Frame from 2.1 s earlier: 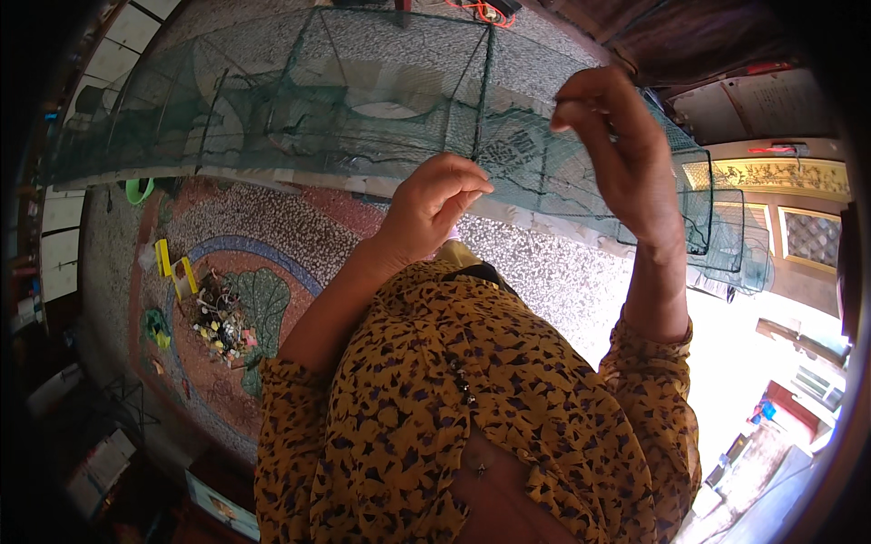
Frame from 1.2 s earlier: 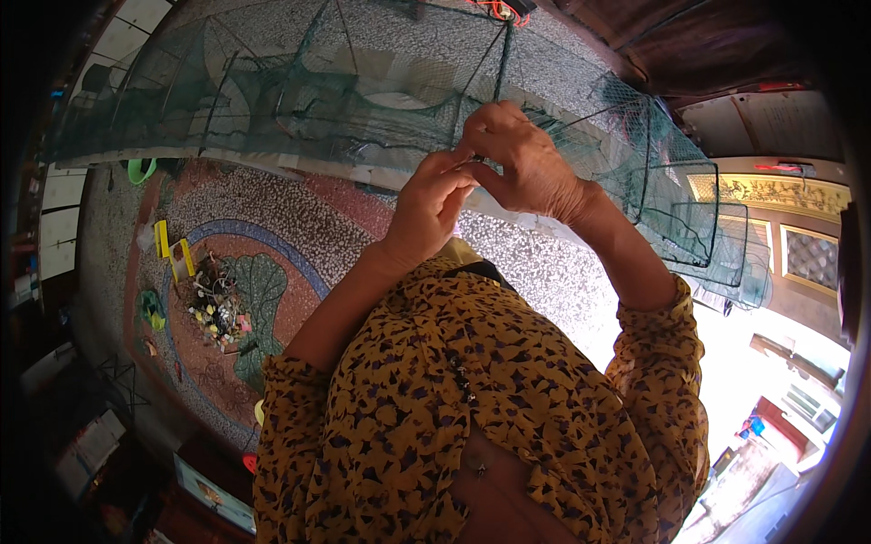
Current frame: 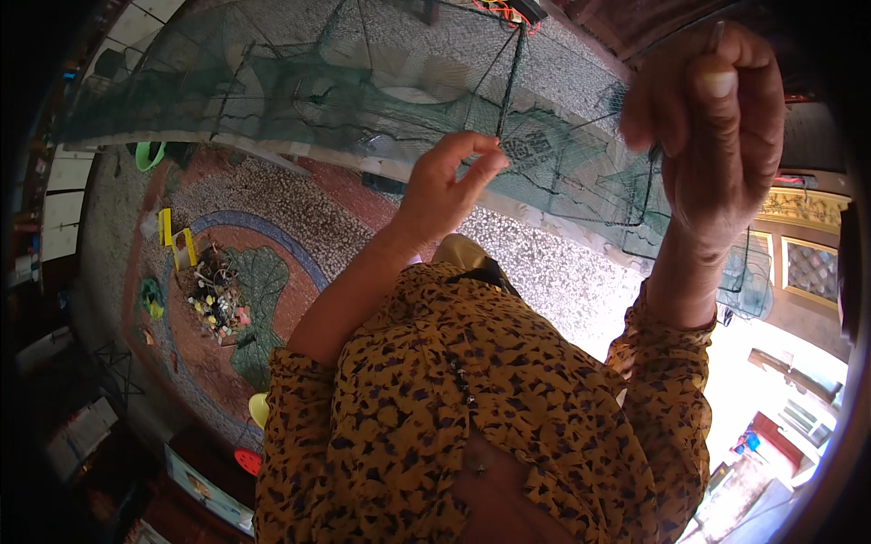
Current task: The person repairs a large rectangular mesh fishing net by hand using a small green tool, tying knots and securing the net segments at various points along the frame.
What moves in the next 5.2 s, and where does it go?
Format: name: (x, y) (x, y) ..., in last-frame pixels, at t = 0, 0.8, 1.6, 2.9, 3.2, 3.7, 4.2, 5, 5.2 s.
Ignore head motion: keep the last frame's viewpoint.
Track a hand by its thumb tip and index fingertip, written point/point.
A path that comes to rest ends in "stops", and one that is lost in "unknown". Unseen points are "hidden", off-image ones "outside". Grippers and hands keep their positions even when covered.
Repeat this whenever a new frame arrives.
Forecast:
green mesh fishing net trap: (442, 92) (401, 104) (382, 101) (413, 98) (408, 103) (395, 111) (381, 106) (402, 100) (404, 97)
small green netting needle: (659, 147) (451, 134) (447, 130) outside (458, 125) (447, 134) (431, 181) outside outside
left hand: (502, 169)/(504, 157) (371, 161)/(385, 167) (407, 173)/(416, 178) (385, 138)/(402, 145) (382, 148)/(399, 159) (400, 171)/(415, 183) (402, 183)/(414, 188) (415, 161)/(422, 165) (370, 149)/(388, 153)
right hand: (703, 78)/(667, 40) (463, 118)/(459, 113) (438, 150)/(435, 144) unknown

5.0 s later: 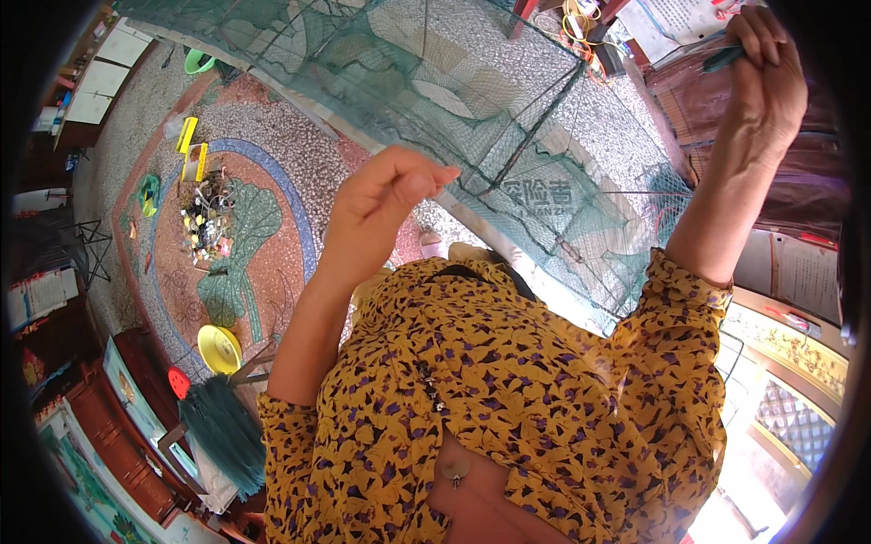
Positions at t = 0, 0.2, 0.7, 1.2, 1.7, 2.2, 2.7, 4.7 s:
small green netting needle: (724, 58) (673, 48) (489, 143) (469, 150) (390, 248) (684, 69) (484, 122) hidden
left hand: (428, 175)/(435, 180) (388, 143)/(405, 154) (391, 159)/(402, 173) (393, 172)/(405, 183) (431, 182)/(427, 157) (441, 183)/(445, 173) (373, 144)/(389, 150) (392, 115)/(409, 131)

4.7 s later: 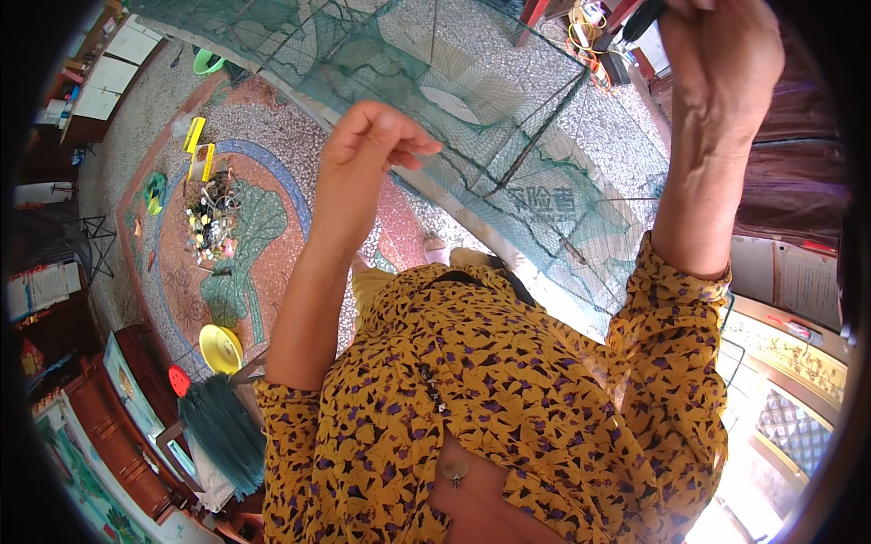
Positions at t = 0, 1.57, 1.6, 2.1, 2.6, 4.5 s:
green mesh fishing net trap: (449, 106) (445, 80) (444, 80) (450, 109) (437, 101) (446, 98)
small green netting needle: hidden (392, 173) (396, 168) (428, 136) (448, 117) hidden
left hand: (390, 118)/(406, 133) (402, 171)/(404, 152) (409, 168)/(411, 147) (398, 132)/(415, 143) (371, 133)/(386, 145) (428, 134)/(442, 121)

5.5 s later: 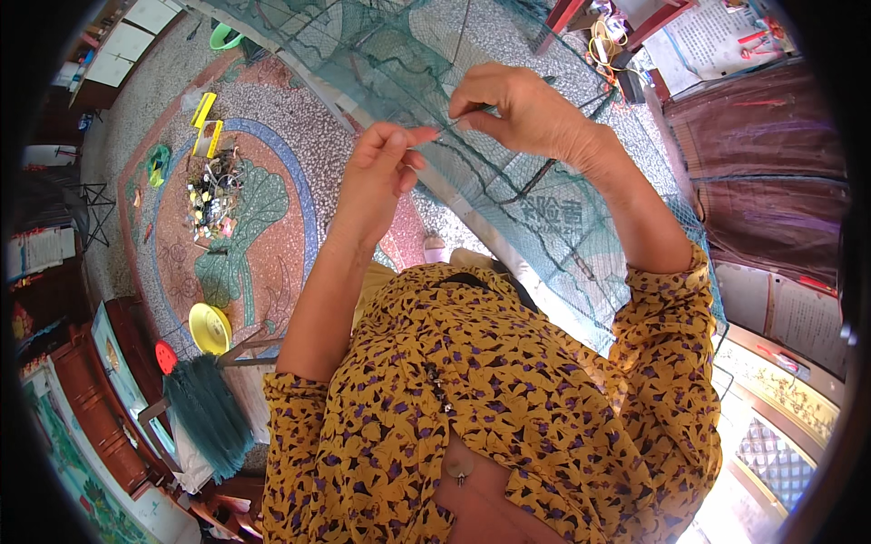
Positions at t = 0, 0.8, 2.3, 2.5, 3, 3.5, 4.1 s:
green mesh fishing net trap: (442, 98) (430, 97) (463, 103) (500, 132) (554, 242) (572, 234) (540, 146)
small green netting needle: (470, 113) (449, 85) (587, 88) (604, 202) (544, 277) (595, 234) (560, 217)
left hand: (400, 133)/(410, 138) (457, 155)/(451, 136) (431, 86)/(436, 104) (498, 104)/(493, 121) (579, 232)/(565, 235) (610, 213)/(598, 218) (535, 215)/(539, 215)
right hand: (466, 123)/(464, 116) (421, 34)/(407, 32) (534, 93)/(538, 74) (561, 193)/(571, 180) (540, 292)/(550, 290) (589, 246)/(598, 248) (557, 209)/(577, 212)

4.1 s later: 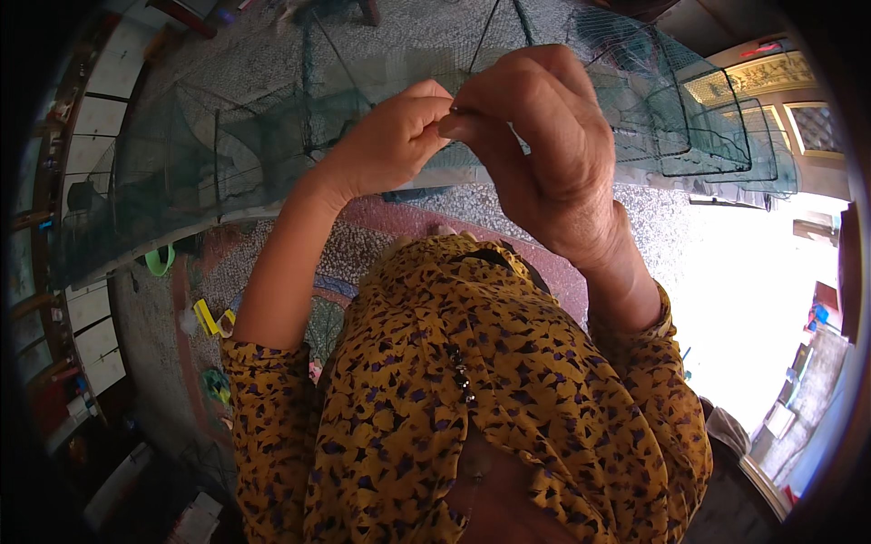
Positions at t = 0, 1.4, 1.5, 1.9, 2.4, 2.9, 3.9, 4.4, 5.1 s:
green mesh fishing net trap: (408, 84) (356, 112) (360, 107) (334, 103) (327, 86) (351, 73) (345, 101) (388, 92) (420, 102)
small green netting needle: (457, 110) hidden hidden hidden hidden hidden hidden hidden (447, 52)
small metal clip: hidden (395, 175) (395, 175) (381, 183) (361, 193) (342, 204) hidden hidden (386, 161)
left hand: (459, 127)/(463, 124) (397, 182)/(381, 153) (402, 176)/(390, 151) (398, 159)/(386, 144) (369, 139)/(364, 140) (329, 179)/(334, 183) (200, 233)/(203, 229) (412, 184)/(399, 177) (379, 171)/(380, 162)
right hand: (452, 108)/(461, 95) outside outside outside outside outside outside outside (452, 68)/(462, 58)

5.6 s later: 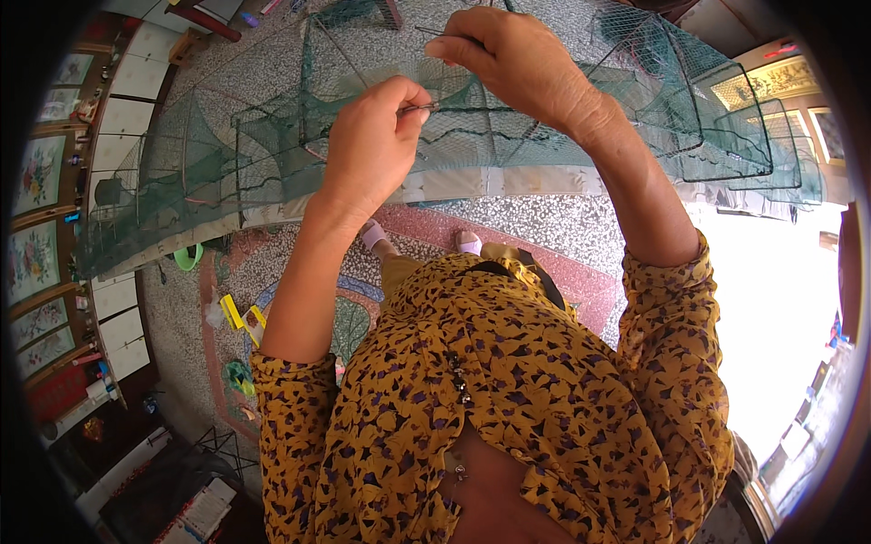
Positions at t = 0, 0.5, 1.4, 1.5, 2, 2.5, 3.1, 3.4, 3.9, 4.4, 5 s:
green mesh fishing net trap: (442, 120) (445, 123) (447, 131) (446, 131) (451, 127) (521, 112) (459, 131) (453, 118) (457, 120) (454, 126) (424, 95)
small green netting needle: (435, 33) (433, 34) (463, 51) (468, 54) (501, 77) (131, 37) (422, 125) (463, 149) (476, 125) hidden hidden
small metal clip: (415, 107) (433, 111) (442, 131) (440, 132) hidden hidden hidden hidden hidden hidden hidden
left hand: (423, 110)/(420, 98) (425, 114)/(424, 102) (431, 134)/(432, 124) (429, 133)/(430, 122) (439, 130)/(435, 124) (440, 138)/(427, 119) (444, 116)/(440, 122) (440, 110)/(439, 119) (448, 110)/(449, 117) (451, 111)/(449, 118) (453, 140)/(454, 126)
right hand: (434, 48)/(455, 49) (433, 51)/(449, 50) (476, 33)/(457, 39) outside/(472, 14) outside (162, 51)/(149, 115) (472, 95)/(464, 79) (466, 166)/(477, 160) (469, 139)/(481, 119) (473, 117)/(465, 114) (440, 151)/(450, 126)

